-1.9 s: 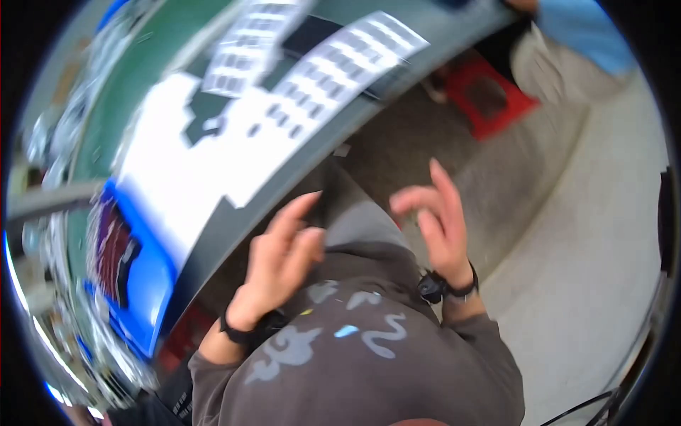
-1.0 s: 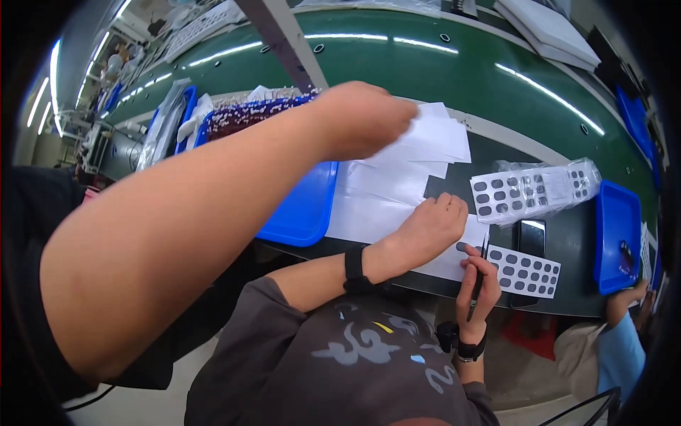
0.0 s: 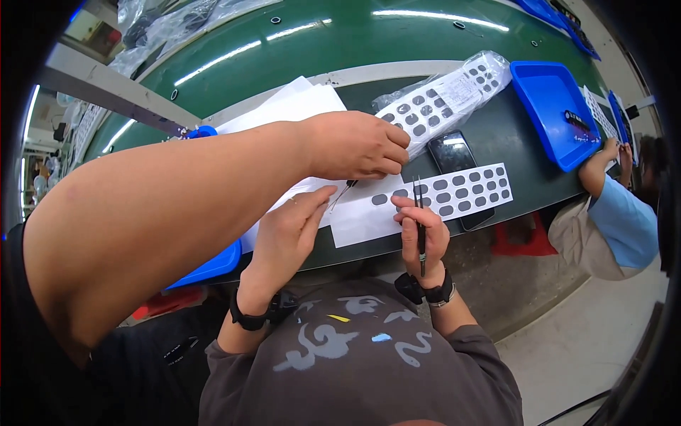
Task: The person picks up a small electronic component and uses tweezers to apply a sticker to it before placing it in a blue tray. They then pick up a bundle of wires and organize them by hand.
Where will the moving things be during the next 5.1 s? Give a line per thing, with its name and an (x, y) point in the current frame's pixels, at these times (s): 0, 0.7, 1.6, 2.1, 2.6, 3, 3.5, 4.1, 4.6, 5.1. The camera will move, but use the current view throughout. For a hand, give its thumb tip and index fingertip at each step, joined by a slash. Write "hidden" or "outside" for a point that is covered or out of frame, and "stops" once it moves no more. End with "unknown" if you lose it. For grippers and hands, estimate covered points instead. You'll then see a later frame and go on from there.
black tweezers: (421, 228) (422, 227) (453, 227) (429, 210) (442, 199) (433, 212) (442, 205) (437, 194) (440, 191) (450, 205)
small oval speaker with wires: hidden hidden (360, 198) (370, 229) (382, 232) (371, 243) (371, 243) (359, 210) (372, 222) (373, 221)
gray oval sticker: (379, 199) (379, 199) (379, 199) (379, 199) (379, 199) (379, 199) (379, 199) (379, 199) (379, 199) (386, 212)
left hand: (320, 210)/(330, 194) (334, 173)/(329, 164) (356, 204)/(353, 195) (362, 238)/(367, 224) (368, 237)/(370, 217) (367, 239)/(372, 227) (365, 245)/(363, 227) (365, 228)/(363, 211) (371, 232)/(375, 211) (357, 159)/(375, 153)
right hand: (407, 219)/(406, 210) (410, 219)/(409, 208) (439, 212)/(427, 209) (409, 197)/(401, 193) (413, 190)/(410, 194) (406, 202)/(405, 205) (413, 196)/(412, 199) (403, 189)/(410, 194) (406, 186)/(413, 194) (424, 192)/(426, 205)

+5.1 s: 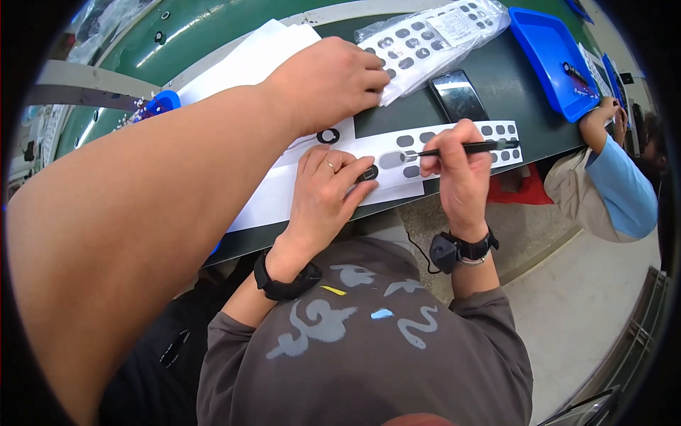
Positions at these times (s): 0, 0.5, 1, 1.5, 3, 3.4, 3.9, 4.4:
black tweezers: (464, 149) (447, 162) (438, 156) (438, 155) (437, 157) (438, 157) (437, 160) (445, 159)
small oval speaker with wires: (368, 173) (364, 170) (367, 170) (365, 168) (363, 170) (363, 169) (364, 171) (350, 143)
gray oval sticker: (392, 160) (377, 170) (367, 171) (366, 169) (364, 170) (364, 169) (366, 171) (351, 143)
left hand: (343, 104)/(364, 96) (363, 184)/(365, 159) (363, 185)/(371, 164) (363, 183)/(373, 164) (359, 184)/(370, 164) (346, 180)/(367, 160) (359, 175)/(367, 148) (342, 149)/(352, 127)
right hand: (432, 135)/(434, 150) (425, 145)/(425, 163) (413, 145)/(412, 160) (410, 146)/(410, 159) (403, 150)/(408, 159) (402, 151)/(407, 158) (404, 152)/(409, 159) (424, 147)/(422, 155)

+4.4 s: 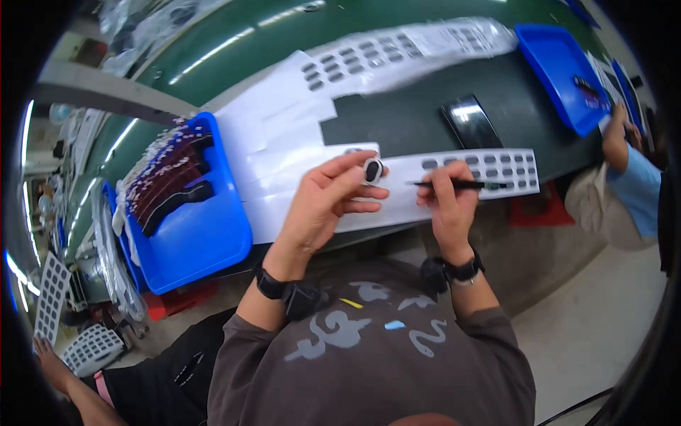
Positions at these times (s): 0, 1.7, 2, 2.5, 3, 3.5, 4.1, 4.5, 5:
black tweezers: (458, 184) (456, 189) (449, 161) (453, 162) (451, 163) (451, 158) (451, 152) (458, 169) (460, 172)
small oval speaker with wires: (354, 151) (334, 151) (371, 172) (374, 166) (372, 164) (371, 163) (345, 136) (326, 142) (264, 27)
small oval speaker with wires: (372, 169) hidden hidden hidden hidden hidden hidden (221, 38) (234, 39)
left hand: (364, 174)/(374, 155) (328, 158)/(339, 146) (367, 178)/(372, 159) (373, 178)/(377, 159) (372, 178)/(377, 160) (370, 173)/(376, 157) (341, 143)/(359, 149) (321, 148)/(333, 138) (256, 53)/(256, 39)
right hand: (438, 173)/(437, 181) (407, 183)/(413, 189) (415, 152)/(422, 162) stops

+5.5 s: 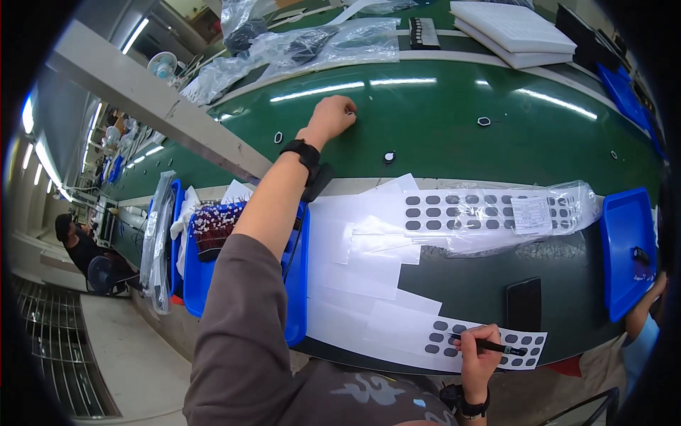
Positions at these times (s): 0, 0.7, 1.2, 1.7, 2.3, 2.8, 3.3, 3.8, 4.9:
black tweezers: (490, 345) (488, 346) (483, 347) (486, 350) (492, 349) (501, 343) (508, 330) (487, 379) (275, 267)
small oval speaker with wires: (351, 113) hidden hidden (328, 121) (328, 121) (328, 121) (328, 121) hidden hidden
bunch of stacked black speakers with red wires: (213, 245) (213, 245) (213, 245) (213, 245) (213, 245) (213, 245) (213, 245) (213, 245) (250, 246)
left hand: (348, 117)/(352, 108) (353, 121)/(352, 117) (410, 102)/(404, 98) (452, 117)/(443, 117) (380, 152)/(371, 146) (246, 145)/(244, 145) (246, 136)/(244, 134) (202, 257)/(201, 248) (226, 250)/(224, 244)
right hand: (464, 334)/(471, 338) (462, 336)/(469, 339) (458, 337)/(466, 339) (457, 339)/(465, 340) (467, 337)/(473, 341) (483, 332)/(483, 337) (496, 313)/(493, 325) (467, 331)/(459, 327) (276, 254)/(276, 243)

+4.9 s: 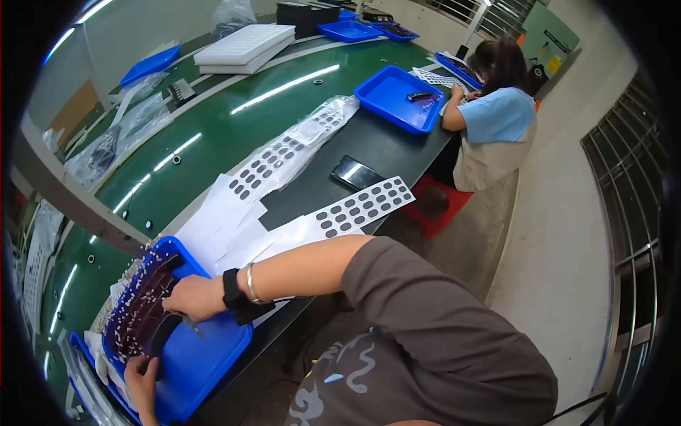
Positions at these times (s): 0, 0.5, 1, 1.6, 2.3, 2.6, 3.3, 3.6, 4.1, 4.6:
black tweezers: (189, 323) (177, 306) (184, 326) (167, 325) (177, 328) (172, 316) (167, 308) (171, 312) (177, 290) (175, 267)
bunch of stacked black speakers with red wires: (160, 330) (170, 339) (192, 354) (177, 363) (177, 356) (175, 355) (173, 353) (177, 355) stops
left hand: (148, 358)/(142, 357) (161, 344)/(160, 348) (185, 344)/(183, 340) (162, 358)/(166, 356) (175, 364)/(155, 355) (158, 354)/(133, 344) (161, 357)/(139, 345) (168, 349)/(144, 342) (159, 298)/(161, 292) (184, 318)/(179, 290)
right hand: (181, 310)/(174, 302) (169, 317)/(169, 300) (181, 339)/(177, 322) (159, 349)/(160, 327) (169, 336)/(160, 315) (165, 321)/(150, 303) (162, 320)/(145, 289) (171, 325)/(151, 298) (171, 298)/(168, 275) (166, 281)/(169, 267)

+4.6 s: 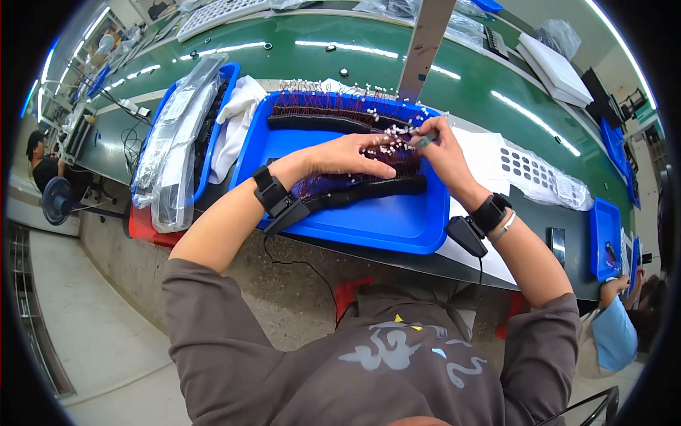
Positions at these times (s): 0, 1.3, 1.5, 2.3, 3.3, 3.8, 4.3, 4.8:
black tweezers: (426, 140) (429, 137) (428, 174) (379, 204) (582, 240) (621, 250) (605, 260) (580, 249)
bunch of stacked black speakers with red wires: (360, 189) (345, 205) (345, 205) (337, 191) (494, 137) (609, 231) (597, 245) (607, 256)
left hand: (393, 174)/(401, 153) (371, 156)/(380, 155) (332, 176)/(333, 141) (331, 206)/(325, 166) (488, 107)/(477, 102) (618, 223)/(615, 216) (606, 236)/(608, 228) (456, 170)/(448, 148)
right hand: (407, 138)/(419, 133) (403, 129)/(409, 138) (402, 160)/(411, 147) (367, 200)/(360, 180) (492, 126)/(503, 116) (621, 232)/(624, 234) (606, 249)/(609, 246) (626, 225)/(622, 218)

